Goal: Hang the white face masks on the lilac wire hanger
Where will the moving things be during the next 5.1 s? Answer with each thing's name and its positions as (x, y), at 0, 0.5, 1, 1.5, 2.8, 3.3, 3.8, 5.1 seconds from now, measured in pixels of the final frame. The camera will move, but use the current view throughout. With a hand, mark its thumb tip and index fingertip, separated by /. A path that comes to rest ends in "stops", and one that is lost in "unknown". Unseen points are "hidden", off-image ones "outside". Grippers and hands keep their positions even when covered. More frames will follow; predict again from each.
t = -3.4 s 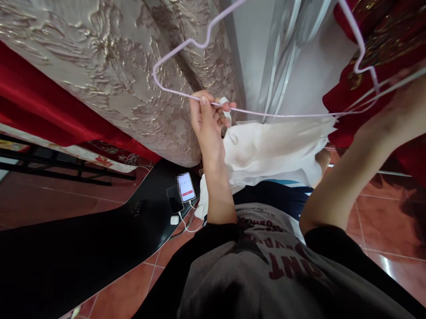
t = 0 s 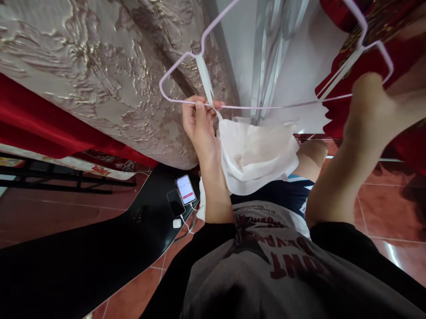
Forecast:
lilac wire hanger: (273, 107) (272, 110) (273, 109) (275, 105) (277, 109) (284, 111) (282, 107) (274, 111)
white fabric piece with straps: (256, 152) (256, 153) (245, 151) (262, 153) (263, 154) (281, 149) (269, 156) (250, 158)
left hand: (197, 96)/(202, 103) (218, 110)/(224, 122) (138, 93)/(134, 79) (188, 95)/(198, 102) (183, 100)/(195, 105) (188, 98)/(196, 104) (189, 101)/(201, 104) (193, 91)/(184, 87)

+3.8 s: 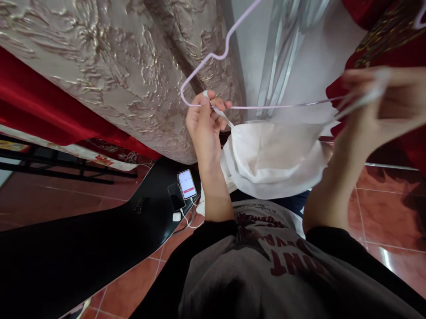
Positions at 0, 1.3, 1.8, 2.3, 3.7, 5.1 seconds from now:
lilac wire hanger: (293, 105) (284, 109) (285, 108) (282, 104) (270, 104) (275, 108)
white fabric piece with straps: (276, 155) (256, 156) (284, 151) (261, 152) (256, 153) (281, 146)
left hand: (198, 94)/(211, 98) (202, 84)/(194, 79) (191, 78)/(202, 90) (199, 88)/(210, 95) (217, 86)/(226, 96) (216, 86)/(226, 91)
right hand: (399, 52)/(357, 70) (268, 123)/(270, 112) (394, 95)/outside unknown

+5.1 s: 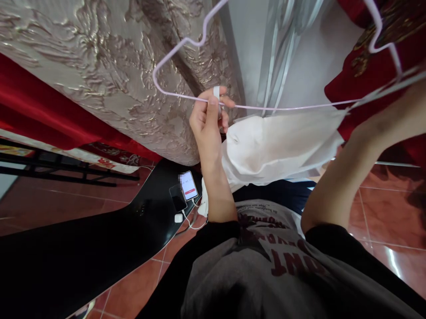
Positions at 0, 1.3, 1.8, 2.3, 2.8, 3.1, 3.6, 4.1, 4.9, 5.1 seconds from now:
lilac wire hanger: (273, 109) (273, 108) (277, 102) (281, 109) (280, 106) (282, 105) (277, 107) (266, 101) (273, 105) (274, 107)
white fabric piece with straps: (280, 146) (258, 153) (259, 153) (280, 148) (268, 153) (263, 149) (249, 148) (254, 153) (259, 152) (255, 150)
left hand: (214, 88)/(224, 93) (184, 50)/(157, 35) (213, 87)/(221, 93) (218, 93)/(218, 94) (232, 93)/(229, 102) (244, 122)/(241, 119) (171, 98)/(161, 74) (193, 92)/(182, 89) (192, 93)/(193, 99) (192, 92)/(193, 99)
right hand: outside (284, 121)/(286, 123) (283, 120)/(285, 106) (367, 74)/(380, 57) (307, 104)/(304, 79) (273, 115)/(266, 107) (275, 118)/(266, 108) (279, 124)/(279, 103) (329, 113)/(310, 114) (321, 88)/(315, 63)

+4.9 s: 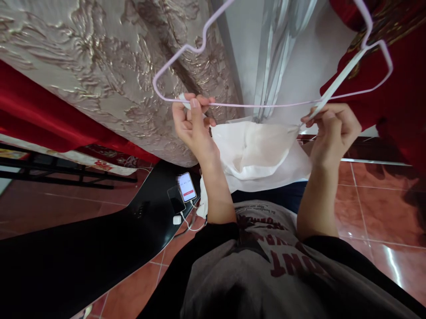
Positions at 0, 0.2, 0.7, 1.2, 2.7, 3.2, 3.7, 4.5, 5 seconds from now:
lilac wire hanger: (270, 106) (271, 108) (281, 104) (270, 108) (284, 110) (281, 107) (269, 110) (258, 106) (259, 107)
white fabric piece with straps: (256, 152) (252, 150) (276, 154) (245, 149) (282, 151) (264, 154) (256, 157) (256, 155) (260, 156)
left hand: (188, 95)/(190, 100) (188, 93)/(189, 100) (199, 91)/(199, 99) (182, 118)/(178, 101) (204, 87)/(221, 109) (208, 89)/(222, 108) (199, 97)/(217, 107) (212, 92)/(224, 98) (211, 86)/(222, 103)
right hand: (325, 113)/(306, 115) (315, 89)/(310, 64) outside/(403, 86) (275, 115)/(273, 108) (393, 76)/(416, 49) (288, 100)/(285, 76) (278, 116)/(270, 111) (297, 120)/(297, 103) (309, 113)/(313, 115)

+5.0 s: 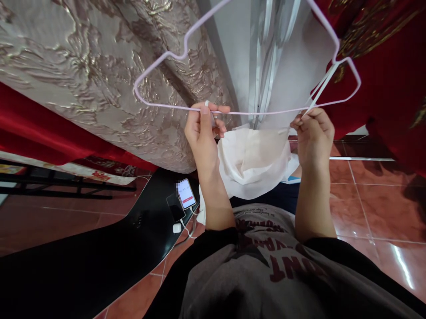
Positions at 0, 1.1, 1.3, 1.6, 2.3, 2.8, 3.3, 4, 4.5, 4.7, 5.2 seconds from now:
lilac wire hanger: (250, 113) (253, 112) (253, 113) (257, 115) (257, 114) (270, 115) (264, 116) (265, 113) (257, 115) (262, 114) (264, 115)
white fabric piece with straps: (254, 159) (252, 162) (240, 155) (237, 157) (248, 155) (271, 154) (252, 160) (253, 160) (247, 157) (255, 159) (257, 159)
left hand: (202, 96)/(214, 111) (213, 105)/(215, 110) (175, 123)/(168, 116) (143, 85)/(140, 81) (178, 92)/(169, 88) (200, 97)/(206, 109) (198, 96)/(205, 110) (163, 88)/(185, 79) (186, 100)/(200, 109) (188, 96)/(205, 115) (180, 97)/(203, 113)
right hand: (300, 116)/(303, 118) (269, 119)/(271, 112) (272, 120)/(271, 116) (275, 120)/(274, 116) (266, 127)/(268, 118) (394, 94)/(402, 80) unknown

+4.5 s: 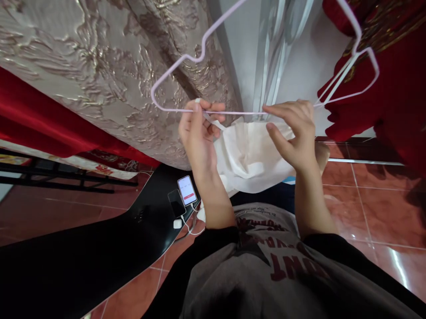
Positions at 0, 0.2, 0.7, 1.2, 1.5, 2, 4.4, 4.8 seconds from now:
lilac wire hanger: (263, 113) (269, 112) (271, 114) (274, 115) (283, 109) (271, 113) (277, 110) (268, 113)
white fabric piece with straps: (252, 156) (260, 158) (261, 158) (274, 151) (280, 162) (239, 155) (264, 155) (255, 160)
left hand: (192, 96)/(206, 106) (196, 92)/(211, 112) (188, 93)/(209, 110) (192, 95)/(206, 116) (206, 94)/(217, 115) (159, 113)/(151, 103) (214, 101)/(223, 116) (208, 111)/(224, 123)
right hand: (268, 126)/(262, 113) (324, 117)/(329, 106) (314, 111)/(309, 116) (355, 31)/(324, 15) (338, 93)/(329, 80) (281, 117)/(277, 116) (339, 65)/(298, 73) (271, 120)/(262, 115)

